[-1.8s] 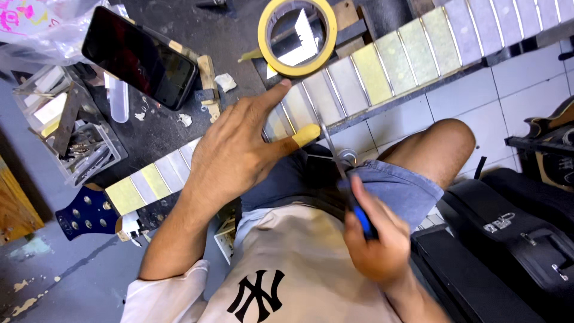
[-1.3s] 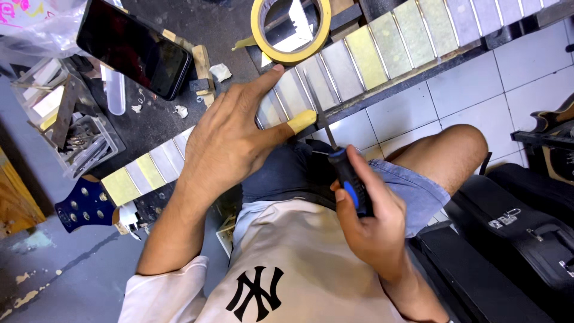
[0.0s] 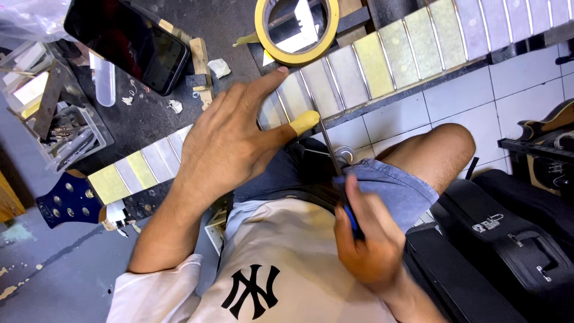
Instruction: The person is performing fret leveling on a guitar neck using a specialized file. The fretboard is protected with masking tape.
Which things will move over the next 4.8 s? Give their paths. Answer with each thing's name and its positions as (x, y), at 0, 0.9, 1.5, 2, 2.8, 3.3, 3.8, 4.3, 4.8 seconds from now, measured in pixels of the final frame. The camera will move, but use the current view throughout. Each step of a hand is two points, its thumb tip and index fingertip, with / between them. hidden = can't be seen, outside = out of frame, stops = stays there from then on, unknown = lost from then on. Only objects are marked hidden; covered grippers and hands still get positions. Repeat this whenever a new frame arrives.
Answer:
fret file with black and blue handle: (337, 169) (337, 167) (327, 137) (322, 120) (334, 154) (327, 138) (337, 164) (346, 141) (340, 177)
left hand: (287, 132)/(287, 134) (280, 128)/(281, 125) (289, 130)/(286, 115) (292, 133)/(290, 116) (284, 132)/(291, 132) (288, 133)/(290, 132) (273, 132)/(297, 128) (288, 134)/(288, 133) (280, 131)/(295, 131)
right hand: (343, 208)/(349, 179) (346, 209)/(353, 180) (331, 180)/(340, 137) (331, 163)/(339, 114) (343, 200)/(353, 158) (333, 181)/(346, 139) (343, 208)/(352, 168) (351, 184)/(361, 141) (347, 217)/(353, 187)

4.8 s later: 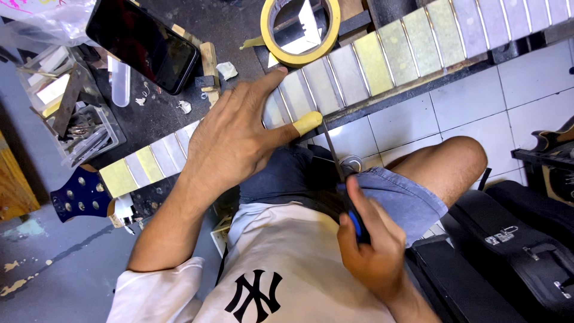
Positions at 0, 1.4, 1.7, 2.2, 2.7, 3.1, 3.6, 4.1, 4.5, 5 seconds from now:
fret file with black and blue handle: (340, 175) (334, 156) (340, 170) (339, 161) (341, 169) (338, 148) (341, 182) (331, 151) (332, 145) (321, 119)
left hand: (282, 129)/(296, 128) (288, 128)/(293, 127) (290, 127)/(293, 121) (284, 128)/(294, 130) (287, 135)/(289, 132) (288, 133)/(293, 126) (282, 129)/(298, 124) (283, 126)/(301, 118) (282, 125)/(292, 119) (279, 124)/(292, 113)
right hand: (348, 215)/(353, 185) (342, 193)/(342, 161) (347, 211)/(352, 178) (346, 205)/(356, 167) (348, 212)/(357, 174) (345, 190)/(353, 153) (351, 220)/(358, 192) (337, 191)/(340, 157) (338, 189)/(341, 153) (330, 161)/(330, 115)

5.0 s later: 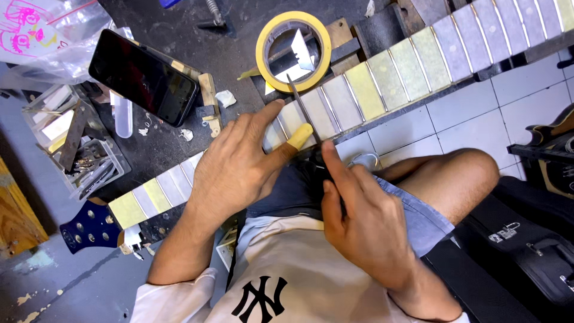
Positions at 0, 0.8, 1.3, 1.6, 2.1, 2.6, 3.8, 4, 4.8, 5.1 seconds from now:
fret file with black and blue handle: (320, 146) (346, 201) (340, 168) (339, 191) (339, 187) (342, 194) (329, 166) (341, 191) (344, 198) (333, 174)
left hand: (280, 152)/(292, 141) (291, 154)/(296, 148) (286, 158)/(289, 159) (280, 156)/(302, 152) (279, 163)/(289, 157) (267, 164)/(307, 145) (269, 158)/(310, 145) (269, 156)/(309, 144) (274, 155)/(303, 148) (273, 158)/(300, 149)
right hand: (331, 185)/(328, 143) (362, 242)/(364, 206) (351, 205)/(357, 171) (349, 227)/(353, 198) (351, 223)/(356, 198) (353, 232)/(352, 208) (334, 199)/(336, 168) (350, 229)/(352, 199) (357, 234)/(356, 209) (339, 212)/(342, 181)

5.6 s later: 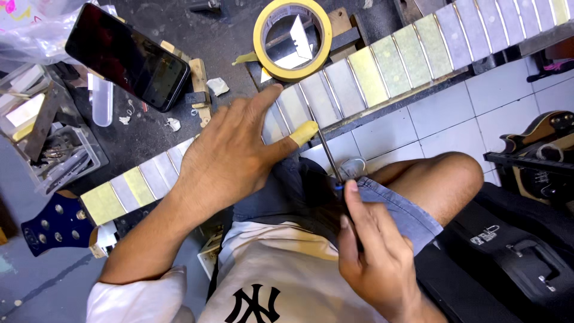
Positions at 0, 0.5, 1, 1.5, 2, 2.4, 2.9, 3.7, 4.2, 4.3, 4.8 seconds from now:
fret file with black and blue handle: (338, 178) (319, 129) (319, 133) (322, 141) (328, 148) (318, 130) (336, 170) (337, 174) (321, 126) (318, 126) (339, 177)
left hand: (269, 149)/(296, 138) (265, 148)/(298, 128) (268, 146)/(302, 119) (268, 142)/(304, 126) (266, 149)/(304, 126) (269, 145)/(300, 124) (267, 147)/(300, 125) (259, 146)/(298, 128) (262, 145)/(304, 126) (264, 147)/(301, 126) (257, 148)/(303, 126)
right hand: (349, 219)/(350, 185) (326, 175)/(329, 131) (328, 189)/(319, 146) (332, 194)/(327, 151) (340, 198)/(335, 158) (330, 187)/(329, 137) (348, 212)/(346, 174) (347, 207)/(345, 186) (329, 168)/(329, 131) (326, 170)/(326, 131) (350, 216)/(350, 187)

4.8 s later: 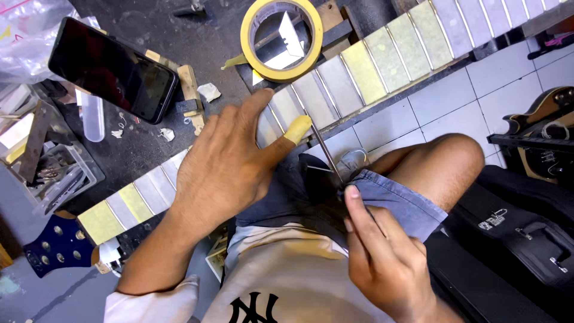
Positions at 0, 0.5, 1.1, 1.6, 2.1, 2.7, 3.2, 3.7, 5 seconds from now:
fret file with black and blue handle: (340, 179) (316, 130) (338, 160) (317, 136) (329, 142) (323, 143) (324, 146) (335, 151) (321, 137)
left hand: (253, 155)/(299, 129) (259, 153)/(295, 126) (262, 154)/(286, 139) (261, 155)/(291, 132) (262, 151)/(293, 130) (260, 152)/(290, 131) (261, 153)/(292, 127) (271, 148)/(296, 129) (265, 151)/(288, 132)
right hand: (354, 219)/(352, 190) (327, 180)/(327, 134) (361, 205)/(359, 172) (329, 181)/(326, 143) (348, 184)/(346, 146) (333, 186)/(331, 147) (337, 188)/(334, 153) (358, 191)/(357, 152) (340, 175)/(337, 135)

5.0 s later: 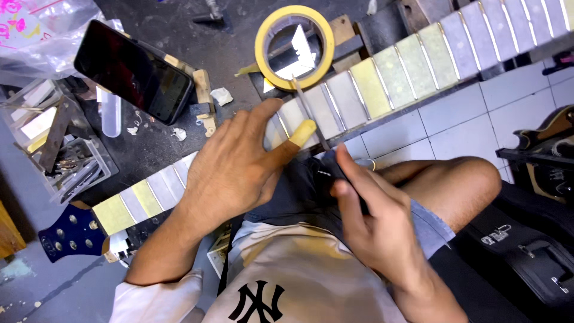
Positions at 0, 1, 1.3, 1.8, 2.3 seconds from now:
left hand: (271, 157)/(295, 141) (281, 154)/(290, 137) (273, 159)/(299, 146) (283, 158)/(288, 144) (280, 157)/(289, 142)
right hand: (342, 185)/(341, 147) (345, 196)/(344, 155) (354, 188)/(347, 153) (340, 180)/(337, 137) (341, 197)/(343, 157)

